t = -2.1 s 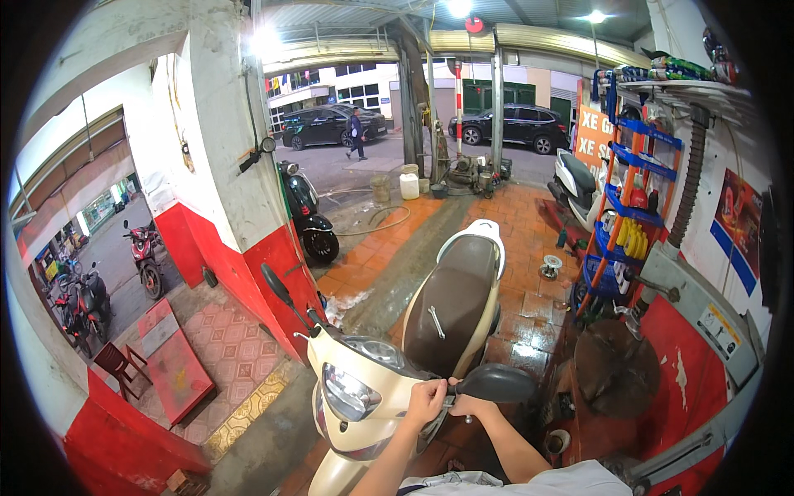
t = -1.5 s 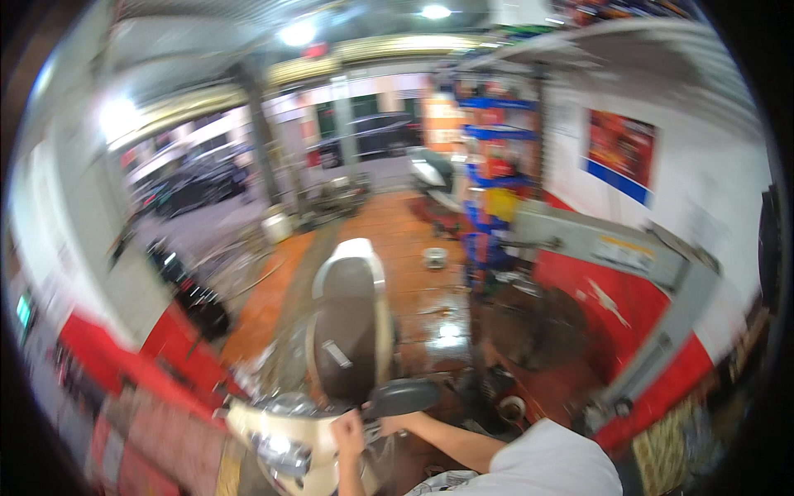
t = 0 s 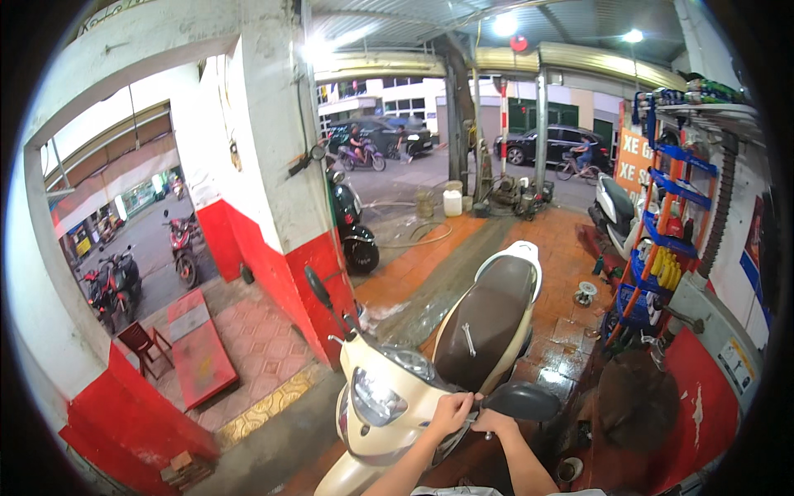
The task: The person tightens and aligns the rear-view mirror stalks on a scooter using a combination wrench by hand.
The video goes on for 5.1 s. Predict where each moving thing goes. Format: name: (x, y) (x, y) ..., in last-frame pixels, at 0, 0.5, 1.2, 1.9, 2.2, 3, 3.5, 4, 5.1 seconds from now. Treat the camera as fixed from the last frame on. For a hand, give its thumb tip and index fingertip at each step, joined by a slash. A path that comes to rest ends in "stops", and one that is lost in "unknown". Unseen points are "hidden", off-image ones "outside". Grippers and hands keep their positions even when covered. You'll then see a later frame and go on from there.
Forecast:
silver combination wrench: (469, 339) (469, 339) (469, 339) (469, 339) (469, 339) (469, 339) (469, 339) (474, 336) (489, 337)
left hand: (473, 394)/(467, 404) (475, 394)/(481, 394) (473, 394)/(466, 409) (470, 394)/(463, 411) (470, 393)/(462, 411) (471, 394)/(461, 414) (474, 374)/(465, 387) (470, 366)/(463, 374) (469, 361)/(462, 371)
right hand: (476, 423)/(480, 406) (480, 424)/(483, 406) (476, 424)/(481, 406) (476, 426)/(477, 396) (475, 425)/(478, 401) (475, 427)/(478, 401) (480, 397)/(477, 393) (472, 347)/(477, 348) (490, 342)/(486, 350)

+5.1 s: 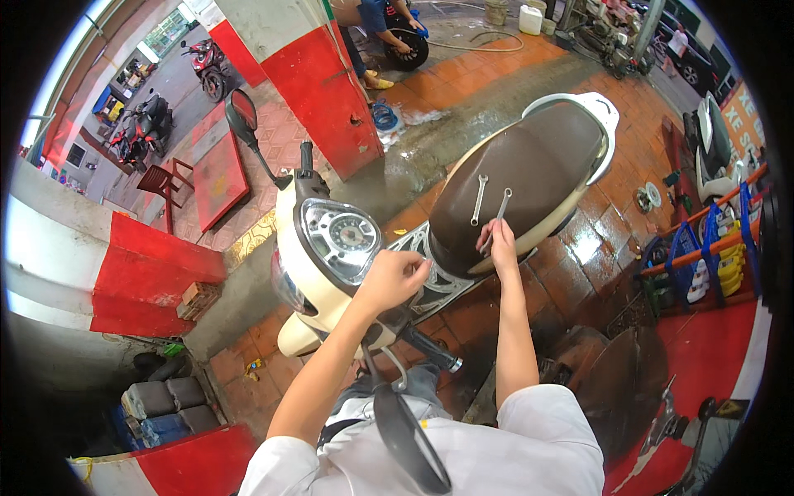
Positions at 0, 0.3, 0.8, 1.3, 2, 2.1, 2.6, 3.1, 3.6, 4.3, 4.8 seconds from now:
black rear-view mirror: (409, 436) (409, 436) (409, 436) (424, 435) (441, 421) (435, 421) (431, 424) (435, 428) (442, 419) (442, 423) (448, 420)
silver combination wrench: (500, 213) (507, 297) (430, 362) (421, 351) (396, 296) (394, 301) (379, 294) (402, 301) (412, 299) (407, 303) (417, 309)
left hand: (432, 263)/(417, 272) (430, 258)/(419, 272) (383, 343)/(386, 314) (385, 339)/(389, 324) (379, 329)/(390, 323) (377, 330)/(388, 320) (373, 339)/(387, 324) (368, 333)/(387, 319) stops
right hand: (500, 220)/(490, 229) (510, 307)/(498, 315) (429, 374)/(417, 376) (412, 355)/(409, 349) (395, 309)/(401, 308) (393, 312)/(396, 312) (388, 307)/(394, 313) (399, 313)/(403, 316) (411, 313)/(412, 317) (407, 315)/(408, 317) (416, 322)/(415, 326)

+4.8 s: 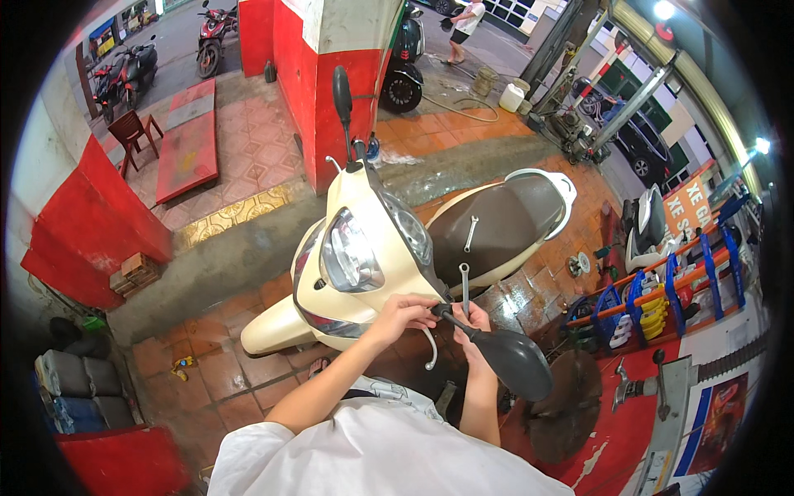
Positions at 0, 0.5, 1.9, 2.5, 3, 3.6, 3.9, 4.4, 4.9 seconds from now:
silver combination wrench: (465, 291) (457, 287) (470, 286) (458, 344) (455, 343) (448, 344) (449, 343) (441, 340) (447, 352)
left hand: (423, 311)/(435, 302) (415, 312)/(430, 305) (431, 332)/(449, 319) (402, 297)/(410, 294) (411, 306)/(417, 302) (433, 320)/(433, 308) (431, 317)/(433, 306) (440, 321)/(455, 299) (472, 346)/(472, 337)
right hand: (455, 306)/(450, 310) (448, 302)/(443, 306) (467, 305)/(458, 308) (476, 338)/(472, 333) (464, 342)/(448, 336) (459, 349)/(451, 336) (458, 357)/(451, 339) (461, 344)/(456, 343) (484, 365)/(465, 375)

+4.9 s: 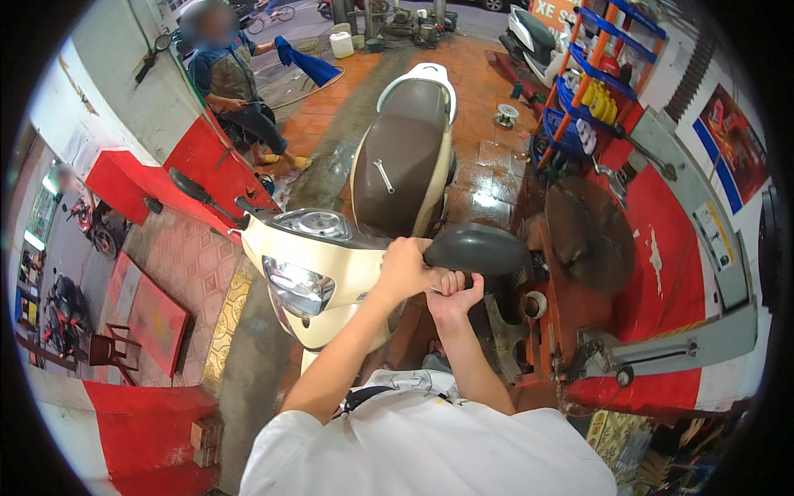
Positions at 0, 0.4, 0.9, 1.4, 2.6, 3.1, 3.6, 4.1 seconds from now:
black rear-view mirror: (475, 249) (478, 236) (483, 226) (481, 231) (476, 242) stops
silver combination wrench: (434, 285) (428, 271) (427, 259) (425, 279) (412, 267) (412, 267) (413, 272) (413, 276)
left hand: (439, 266)/(434, 259) (444, 252)/(439, 250) (445, 239)/(437, 238) (444, 248)/(440, 242) (443, 276)/(442, 245) (450, 267)/(446, 245) (456, 260)/(448, 247) (455, 262)/(446, 259)
right hand: (474, 268)/(465, 289) (462, 251)/(463, 269) (466, 246)/(460, 263) (452, 269)/(443, 283) (419, 276)/(430, 277) (423, 274)/(432, 280) (420, 269)/(441, 281) (419, 272)/(444, 281)

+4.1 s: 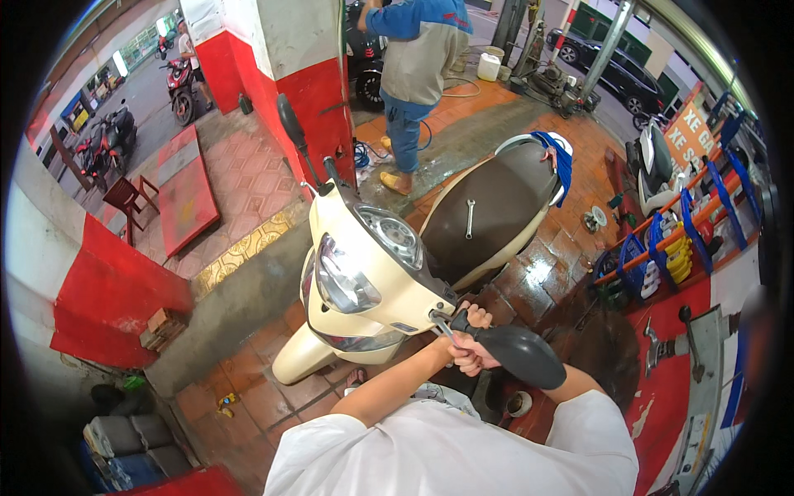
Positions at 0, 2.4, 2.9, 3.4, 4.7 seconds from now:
black rear-view mirror: (520, 356) (456, 227) (457, 227) (470, 234) (501, 360)
left hand: (485, 335)/(481, 328) (410, 317)/(419, 306) (414, 316)/(420, 306) (421, 325)/(421, 307) (420, 318)/(427, 304)
right hand: (455, 331)/(470, 352) (452, 338)/(439, 346) (457, 322)/(448, 333) (456, 324)/(450, 335) (480, 342)/(469, 335)

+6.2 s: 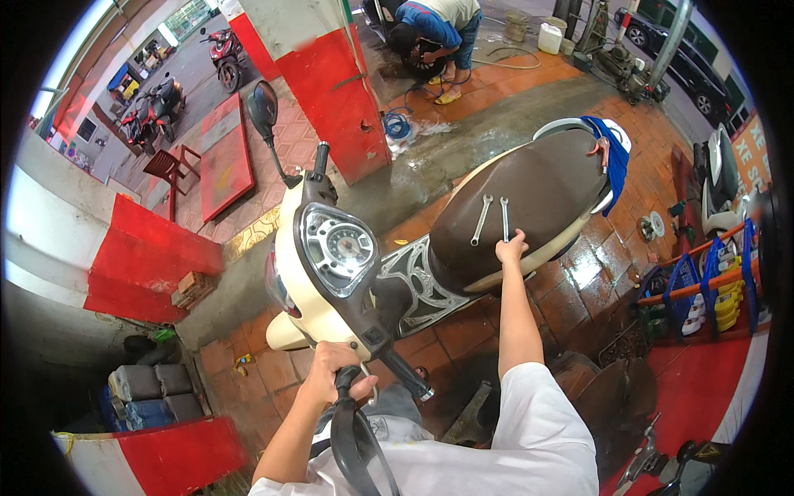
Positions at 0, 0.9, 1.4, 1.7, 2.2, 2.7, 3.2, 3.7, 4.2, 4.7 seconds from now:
black rear-view mirror: (360, 449) (383, 442) (431, 421) (428, 418) (459, 380) (370, 240) (275, 352) (339, 431) (372, 245) (444, 388)
silver combination wrench: (481, 219) (459, 296) (355, 402) (334, 390) (349, 387) (391, 328) (287, 325) (316, 336) (409, 411) (405, 376)
left hand: (372, 377)/(346, 376) (370, 381)/(346, 372) (338, 326)/(369, 339) (351, 351)/(377, 345) (373, 354)/(366, 350) (357, 329)/(367, 315) (333, 372)/(344, 352) (332, 385)/(353, 383) (377, 315)/(383, 312) (371, 364)/(383, 355)
right hand: (502, 242)/(518, 231) (471, 317)/(465, 324) (376, 414)/(366, 418) (359, 390)/(349, 392) (376, 380)/(374, 397) (408, 309)/(437, 286) (301, 309)/(299, 301) (352, 300)/(348, 291) (422, 367)/(422, 358) (417, 365)/(430, 352)

